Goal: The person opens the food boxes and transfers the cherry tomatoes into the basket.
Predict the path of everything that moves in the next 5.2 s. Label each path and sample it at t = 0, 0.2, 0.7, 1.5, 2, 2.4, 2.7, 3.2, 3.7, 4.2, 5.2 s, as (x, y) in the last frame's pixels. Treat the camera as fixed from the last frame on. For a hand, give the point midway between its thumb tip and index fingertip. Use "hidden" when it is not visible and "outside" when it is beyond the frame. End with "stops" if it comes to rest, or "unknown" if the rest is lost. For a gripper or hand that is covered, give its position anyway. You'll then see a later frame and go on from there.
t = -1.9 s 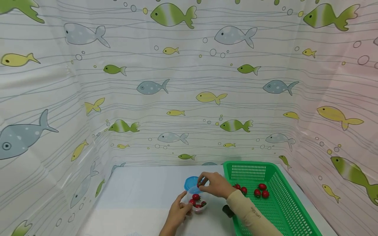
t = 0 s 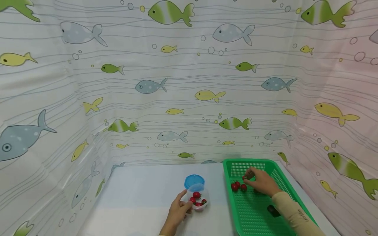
red cherry tomato: (245, 178) (247, 181) (252, 192) (246, 200) stops
right hand: (241, 181) (245, 183) (248, 189) (233, 180) (212, 179) (199, 176) (195, 179) (192, 188) (192, 194) (193, 199) (193, 197)

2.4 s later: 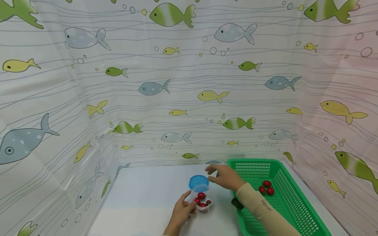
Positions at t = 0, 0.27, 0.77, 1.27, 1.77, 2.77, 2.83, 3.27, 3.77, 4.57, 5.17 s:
red cherry tomato: (201, 195) (201, 195) (201, 195) (201, 195) (201, 196) (201, 195) (201, 195) (203, 188) (209, 180) (226, 175) (240, 180)
right hand: (203, 176) (198, 179) (196, 189) (196, 195) (197, 200) (197, 198) (197, 197) (198, 190) (205, 181) (222, 177) (236, 181)

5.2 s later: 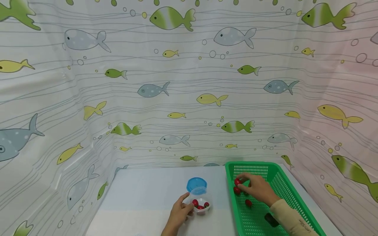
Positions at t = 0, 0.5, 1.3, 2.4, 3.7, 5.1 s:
red cherry tomato: (238, 182) (239, 189) (240, 206) stops
right hand: (234, 183) (237, 193) (235, 188) (215, 182) (192, 198) (190, 206)

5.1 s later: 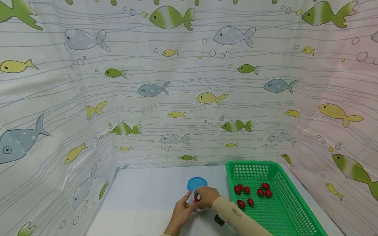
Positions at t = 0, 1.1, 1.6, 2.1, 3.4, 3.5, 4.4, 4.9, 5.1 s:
red cherry tomato: (197, 201) (197, 194) (205, 188) (217, 182) (240, 197) stops
right hand: (191, 205) (193, 197) (200, 190) (213, 184) (243, 192) (243, 192) (228, 183) (213, 182) (207, 184)

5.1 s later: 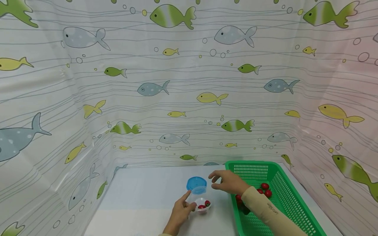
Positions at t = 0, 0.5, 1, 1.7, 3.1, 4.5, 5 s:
red cherry tomato: (201, 207) (201, 207) (201, 207) (201, 205) (215, 186) (254, 192) (255, 196)
right hand: (206, 184) (196, 194) (193, 206) (196, 210) (210, 188) (249, 192) (249, 191)

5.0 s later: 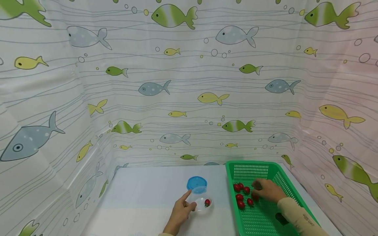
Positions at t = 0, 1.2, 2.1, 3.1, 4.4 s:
red cherry tomato: (207, 203) (207, 203) (207, 203) (205, 202) (204, 190)
right hand: (249, 191) (208, 181) (199, 203) (200, 208) (199, 194)

